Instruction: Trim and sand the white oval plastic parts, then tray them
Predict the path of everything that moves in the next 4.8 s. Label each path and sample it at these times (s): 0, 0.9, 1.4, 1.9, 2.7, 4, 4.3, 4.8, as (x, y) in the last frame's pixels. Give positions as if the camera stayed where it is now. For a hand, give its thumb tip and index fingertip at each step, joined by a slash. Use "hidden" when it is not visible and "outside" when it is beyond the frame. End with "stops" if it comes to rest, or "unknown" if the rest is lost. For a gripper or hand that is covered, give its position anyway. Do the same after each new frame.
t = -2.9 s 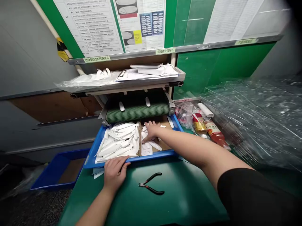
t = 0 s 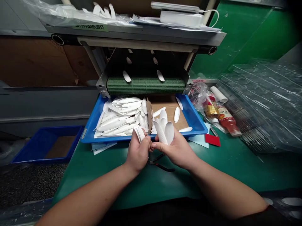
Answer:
stack of white oval plastic parts: (159, 133) (154, 137) (155, 140) (158, 153) (160, 143) (152, 139) (154, 140) (152, 143)
left hand: (147, 134)/(146, 137) (165, 143)/(158, 131) (157, 137)/(155, 140) (158, 135)/(165, 143) (173, 151)/(163, 144) (162, 142)/(157, 133) (163, 142)/(158, 135) (165, 138)/(155, 132)
right hand: (151, 145)/(158, 134) (157, 152)/(161, 125) (161, 141)/(157, 131) (169, 151)/(170, 148) (174, 125)/(175, 129) (160, 143)/(165, 149) (157, 146)/(163, 150) (173, 129)/(170, 138)

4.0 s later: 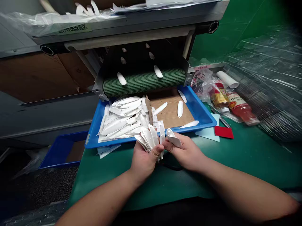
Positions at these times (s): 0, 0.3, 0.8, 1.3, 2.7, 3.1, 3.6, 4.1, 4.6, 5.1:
stack of white oval plastic parts: (153, 139) (155, 139) (154, 143) (154, 138) (156, 141) (159, 143) (156, 175) (151, 174) (150, 175) (152, 173)
left hand: (162, 142)/(157, 133) (163, 142)/(158, 134) (165, 137)/(155, 131) (163, 141)/(154, 132) (169, 151)/(157, 133) (169, 152)/(161, 132) (162, 179)/(157, 166) (160, 182)/(151, 163) (157, 180)/(152, 161) (158, 182)/(153, 164)
right hand: (160, 144)/(167, 149) (157, 147)/(165, 150) (173, 126)/(172, 136) (162, 139)/(163, 141) (166, 150)/(174, 151) (166, 152)/(170, 150) (151, 202)/(136, 164) (147, 198)/(132, 170) (152, 195)/(135, 168) (147, 192)/(134, 170)

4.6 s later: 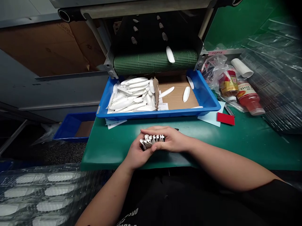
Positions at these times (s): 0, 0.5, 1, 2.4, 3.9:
left hand: (157, 146)/(154, 133) (158, 148)/(154, 136) (154, 145)/(152, 138) (155, 144)/(153, 132) (160, 149)/(162, 141)
right hand: (152, 152)/(140, 131) (148, 150)/(139, 133) (148, 145)/(141, 133) (150, 140)/(150, 131) (145, 147)/(139, 137)

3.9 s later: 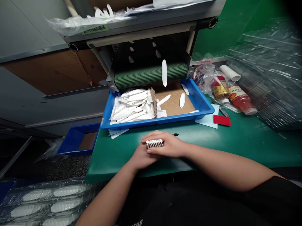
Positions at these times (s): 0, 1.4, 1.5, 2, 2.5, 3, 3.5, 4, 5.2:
stack of white oval plastic parts: (155, 144) (177, 207) (176, 205) (171, 196) (146, 162) (141, 150) (141, 150) (141, 151) (149, 162)
single white oval plastic part: (182, 100) (182, 100) (182, 100) (182, 100) (182, 100) (174, 99) (168, 95) (167, 95) hidden
single white oval plastic part: (164, 73) (164, 73) (164, 73) (164, 73) (164, 73) (169, 94) (169, 92) (167, 93) (153, 153)
left hand: (162, 155)/(163, 147) (194, 213)/(188, 204) (192, 210)/(188, 198) (189, 206)/(185, 189) (153, 155)/(151, 147) (147, 142)/(144, 139) unknown
right hand: (147, 154)/(141, 144) (164, 202)/(153, 190) (163, 197)/(153, 187) (162, 196)/(148, 174) (180, 98)/(175, 97) (182, 104)/(180, 101) (170, 97)/(176, 96) (169, 98)/(171, 95) (157, 159)/(153, 156)

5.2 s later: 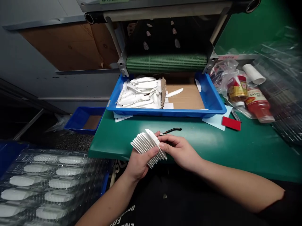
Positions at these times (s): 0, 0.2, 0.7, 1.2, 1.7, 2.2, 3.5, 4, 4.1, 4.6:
stack of white oval plastic parts: (148, 148) (149, 149) (151, 142) (152, 139) (161, 145) (157, 146) (151, 161) (144, 163) (142, 156) (146, 143)
black-handled cutting pliers: (170, 132) (170, 132) (170, 132) (170, 132) (170, 132) (170, 132) (170, 132) (173, 134) (172, 129) (174, 126)
left hand: (158, 147)/(157, 133) (160, 148)/(158, 136) (163, 142)/(159, 131) (162, 146)/(161, 135) (167, 149)/(169, 138) (165, 151)/(166, 140) (162, 168)/(161, 158) (147, 157)/(150, 151) (146, 151)/(148, 144) (149, 138)/(149, 136)
right hand: (157, 145)/(153, 143) (158, 144)/(153, 145) (162, 138)/(157, 138) (162, 139)/(155, 124) (153, 155)/(147, 142) (152, 154)/(138, 144) (162, 137)/(155, 130) (175, 138)/(172, 133) (176, 130)/(172, 132) (175, 132)/(173, 126)

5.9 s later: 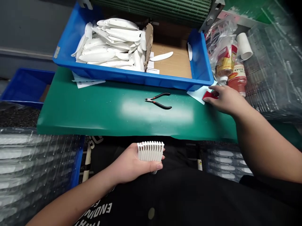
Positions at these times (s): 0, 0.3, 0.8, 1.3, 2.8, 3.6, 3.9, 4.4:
stack of white oval plastic parts: (151, 154) (151, 158) (156, 164) (161, 168) (158, 171) (153, 168) (146, 159) (147, 159)
red sanding pad: (210, 97) (210, 106) (168, 144) (158, 144) (165, 145) (170, 136) (197, 112) hidden
left hand: (164, 166)/(162, 152) (163, 170)/(163, 156) (168, 183)/(164, 170) (169, 182)/(166, 169) (168, 178)/(165, 169) (165, 181)/(166, 165) (161, 175)/(161, 159) (163, 178)/(162, 158)
right hand: (205, 98)/(210, 89) (205, 100)/(207, 103) (150, 130)/(160, 133) (141, 137)/(155, 137) (149, 138)/(161, 138) (156, 127)/(167, 130) (203, 96)/(205, 100) (168, 118)/(169, 123)

